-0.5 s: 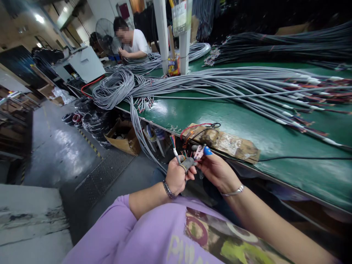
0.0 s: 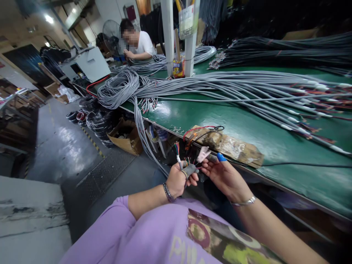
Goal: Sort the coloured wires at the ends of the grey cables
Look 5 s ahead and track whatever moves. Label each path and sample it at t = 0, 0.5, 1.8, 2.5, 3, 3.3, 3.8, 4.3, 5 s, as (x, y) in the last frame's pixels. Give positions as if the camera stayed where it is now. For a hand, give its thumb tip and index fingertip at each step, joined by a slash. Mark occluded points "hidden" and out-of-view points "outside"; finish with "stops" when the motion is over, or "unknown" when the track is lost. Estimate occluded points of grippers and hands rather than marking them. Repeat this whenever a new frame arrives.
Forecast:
grey cable with coloured wires: (179, 159) (189, 171) (202, 189) (196, 180) (197, 180) (196, 181) (197, 182) (195, 181) (201, 174)
left hand: (196, 163)/(195, 171) (197, 171)/(201, 165) (206, 188)/(202, 192) (204, 185)/(201, 188) (204, 182)/(199, 188) (206, 186)/(200, 191) (203, 184)/(196, 191) (201, 184)/(193, 190) (205, 174)/(197, 179)
right hand: (216, 154)/(208, 157) (225, 176)/(222, 172) (208, 186)/(209, 186) (201, 181)/(202, 184) (202, 179)/(199, 176) (199, 179)/(200, 182) (205, 173)/(204, 179) (197, 174)/(199, 178) (209, 153)/(203, 160)

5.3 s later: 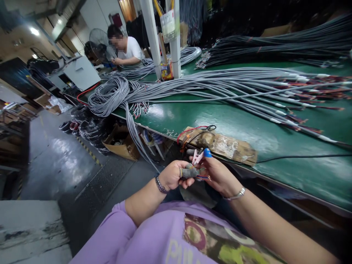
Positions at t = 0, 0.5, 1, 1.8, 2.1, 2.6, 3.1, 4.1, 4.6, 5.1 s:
grey cable with coloured wires: (197, 172) (197, 174) (195, 173) (193, 172) (191, 175) (191, 171) (192, 172) (191, 180) (190, 175) (192, 171)
left hand: (198, 171)/(195, 176) (198, 174)/(195, 178) (198, 173)/(194, 181) (196, 172)/(192, 178) (193, 173)/(191, 181) (193, 170)/(190, 175) (195, 170)/(190, 177) (201, 183)/(195, 188) (193, 174)/(191, 183) (197, 168)/(193, 174)
right hand: (203, 149)/(194, 159) (206, 146)/(194, 156) (203, 152)/(196, 160) (205, 148)/(193, 157) (206, 149)/(194, 158) (202, 151)/(195, 159) (202, 150)/(195, 158) (191, 176)/(195, 179) (199, 165)/(199, 174) (204, 154)/(196, 164)

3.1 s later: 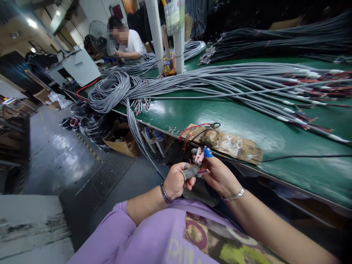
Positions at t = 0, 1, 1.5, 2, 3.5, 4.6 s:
grey cable with coloured wires: (195, 170) (193, 178) (192, 173) (195, 169) (194, 169) (192, 171)
left hand: (198, 168)/(193, 175) (204, 182)/(197, 186) (196, 172)/(194, 181) (200, 166)/(196, 173) (200, 168)/(195, 175) (196, 169)/(192, 175)
right hand: (205, 148)/(198, 156) (194, 174)/(198, 178) (203, 164)/(202, 172) (208, 152)/(199, 162) (200, 158)/(196, 164) (204, 157)/(199, 162)

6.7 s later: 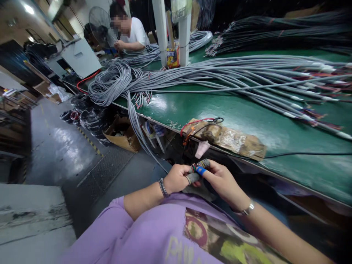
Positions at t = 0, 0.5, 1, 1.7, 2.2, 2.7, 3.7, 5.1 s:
grey cable with coloured wires: (194, 171) (190, 167) (192, 169) (191, 170) (191, 168) (190, 166) (195, 164) (192, 166)
left hand: (207, 177)/(199, 183) (194, 165)/(191, 171) (201, 170)/(196, 178) (200, 173)/(194, 180) (199, 168)/(194, 176) (193, 166)/(192, 172) (200, 162)/(196, 170) (195, 164)/(193, 171)
right hand: (196, 167)/(198, 171) (197, 166)/(199, 170) (193, 165)/(195, 168) (193, 168)/(194, 170) (195, 163)/(197, 170) (213, 154)/(203, 163) unknown

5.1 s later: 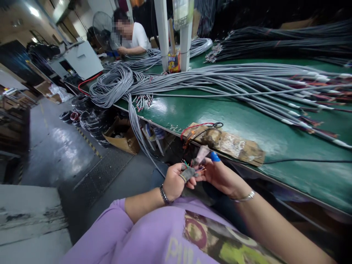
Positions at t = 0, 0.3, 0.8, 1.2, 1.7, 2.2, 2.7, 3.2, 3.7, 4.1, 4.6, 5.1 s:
left hand: (195, 168)/(192, 174) (203, 175)/(195, 181) (201, 176)/(196, 181) (204, 178)/(198, 183) (193, 170)/(191, 176) (198, 166)/(196, 173) (200, 165)/(196, 172) (196, 169)/(194, 174) (197, 166)/(195, 172) (199, 166)/(196, 173) (197, 171)/(194, 177) (200, 173)/(195, 179)
right hand: (211, 153)/(196, 164) (200, 174)/(200, 174) (203, 169)/(200, 173) (196, 173)/(198, 175) (197, 172)/(198, 175) (204, 152)/(202, 161) (209, 145)/(197, 153) (207, 149)/(198, 155) (208, 147)/(198, 154) (207, 146)/(197, 152) (204, 162)/(199, 168) (203, 168)/(200, 169)

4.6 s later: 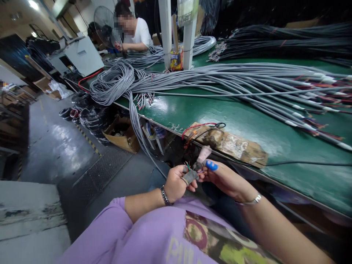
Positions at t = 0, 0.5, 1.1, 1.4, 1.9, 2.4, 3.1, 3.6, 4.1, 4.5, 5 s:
left hand: (198, 172)/(195, 177) (201, 174)/(196, 179) (202, 176)/(200, 182) (199, 172)/(195, 179) (199, 172)/(196, 179) (194, 170)/(193, 175) (204, 168)/(200, 173) (205, 167)/(198, 173) (201, 172)/(197, 178) (198, 165)/(196, 171) (202, 165)/(198, 171)
right hand: (206, 163)/(200, 169) (205, 169)/(201, 170) (197, 172)/(198, 175) (199, 169)/(201, 174) (197, 170)/(200, 174) (213, 156)/(207, 162) (209, 152)/(202, 161) (209, 147)/(198, 151) (213, 148)/(201, 155) (208, 152)/(201, 156) unknown

